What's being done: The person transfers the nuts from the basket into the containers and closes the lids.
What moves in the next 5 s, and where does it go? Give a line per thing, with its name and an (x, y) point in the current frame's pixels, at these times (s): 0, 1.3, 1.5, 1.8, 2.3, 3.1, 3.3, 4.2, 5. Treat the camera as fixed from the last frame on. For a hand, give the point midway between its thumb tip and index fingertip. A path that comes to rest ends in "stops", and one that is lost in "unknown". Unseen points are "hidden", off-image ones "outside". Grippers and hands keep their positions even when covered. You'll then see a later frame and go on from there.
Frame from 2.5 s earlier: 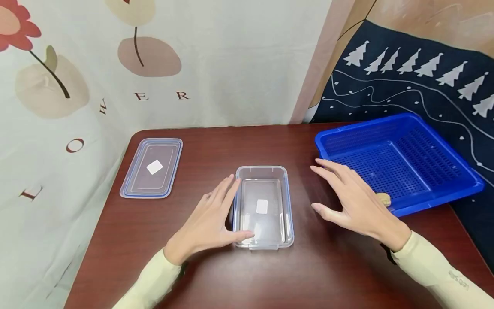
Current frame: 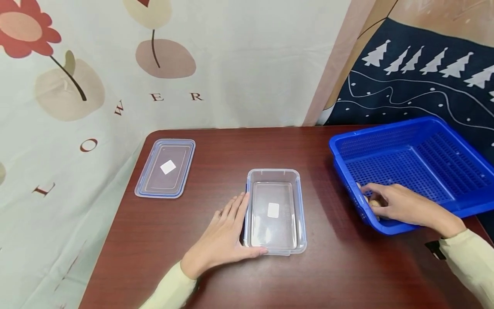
small tan walnut: (374, 203) (378, 180) (371, 180) (360, 182) (342, 185) (310, 193) (303, 194) (281, 194) (271, 199)
right hand: (357, 201) (368, 181) (363, 180) (350, 182) (333, 187) (301, 195) (295, 196) (271, 197) (262, 201)

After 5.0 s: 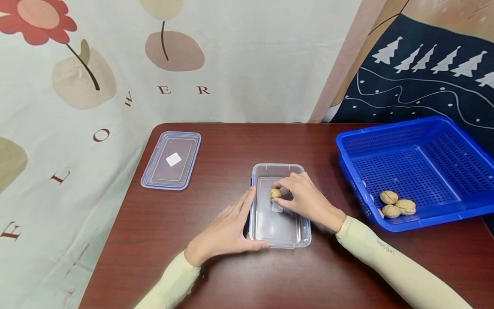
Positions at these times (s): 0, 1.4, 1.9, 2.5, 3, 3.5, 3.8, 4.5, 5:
right hand: (266, 196) (299, 188) (321, 184) (344, 179) (355, 175) (358, 180) (360, 186) (359, 195) (359, 198)

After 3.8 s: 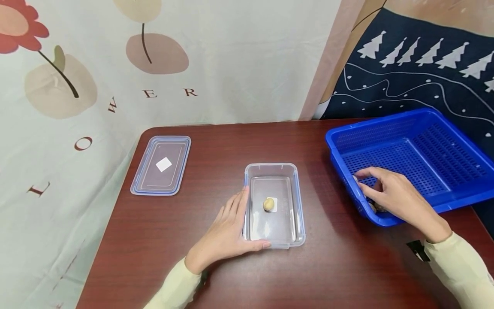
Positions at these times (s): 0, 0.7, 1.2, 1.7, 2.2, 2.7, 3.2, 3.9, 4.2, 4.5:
large tan walnut: hidden hidden hidden (362, 183) (367, 173) (363, 170) (346, 175) (322, 184) (311, 189) (302, 192)
right hand: (351, 182) (352, 191) (351, 194) (355, 185) (361, 176) (358, 173) (341, 178) (316, 188) (305, 192) (296, 194)

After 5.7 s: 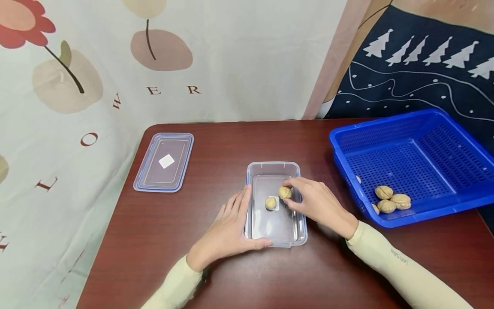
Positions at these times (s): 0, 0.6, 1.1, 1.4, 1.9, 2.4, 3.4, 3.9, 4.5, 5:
right hand: (277, 194) (278, 197) (284, 193) (293, 191) (311, 181) (324, 175) (350, 161) (351, 166) (349, 175) (352, 185)

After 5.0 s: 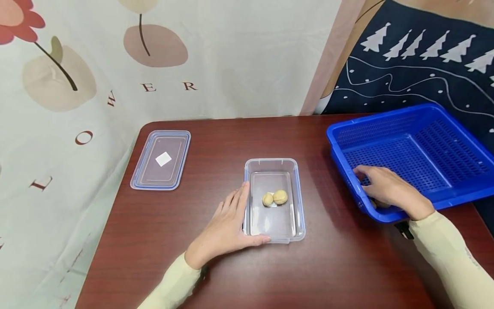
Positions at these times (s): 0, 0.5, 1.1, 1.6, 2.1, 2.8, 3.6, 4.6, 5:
round tan walnut: hidden (358, 176) (362, 163) (361, 162) (344, 167) (320, 179) (297, 189) (289, 199) (286, 207)
right hand: (349, 181) (350, 177) (356, 164) (355, 162) (338, 169) (315, 181) (291, 192) (282, 201) (281, 200)

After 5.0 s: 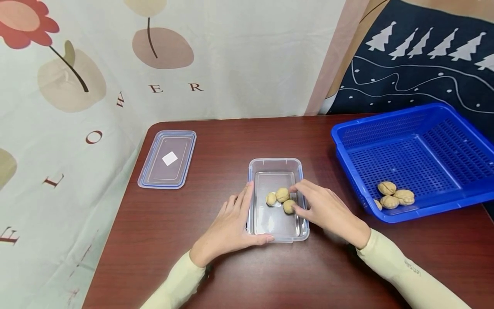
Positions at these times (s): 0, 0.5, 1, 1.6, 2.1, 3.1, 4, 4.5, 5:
light brown walnut: (378, 205) (378, 205) (378, 205) (378, 205) (378, 205) (378, 205) (378, 202) (377, 201) (372, 188)
right hand: (285, 199) (289, 197) (302, 192) (327, 178) (345, 175) (360, 182) (367, 199) (368, 206) (364, 190)

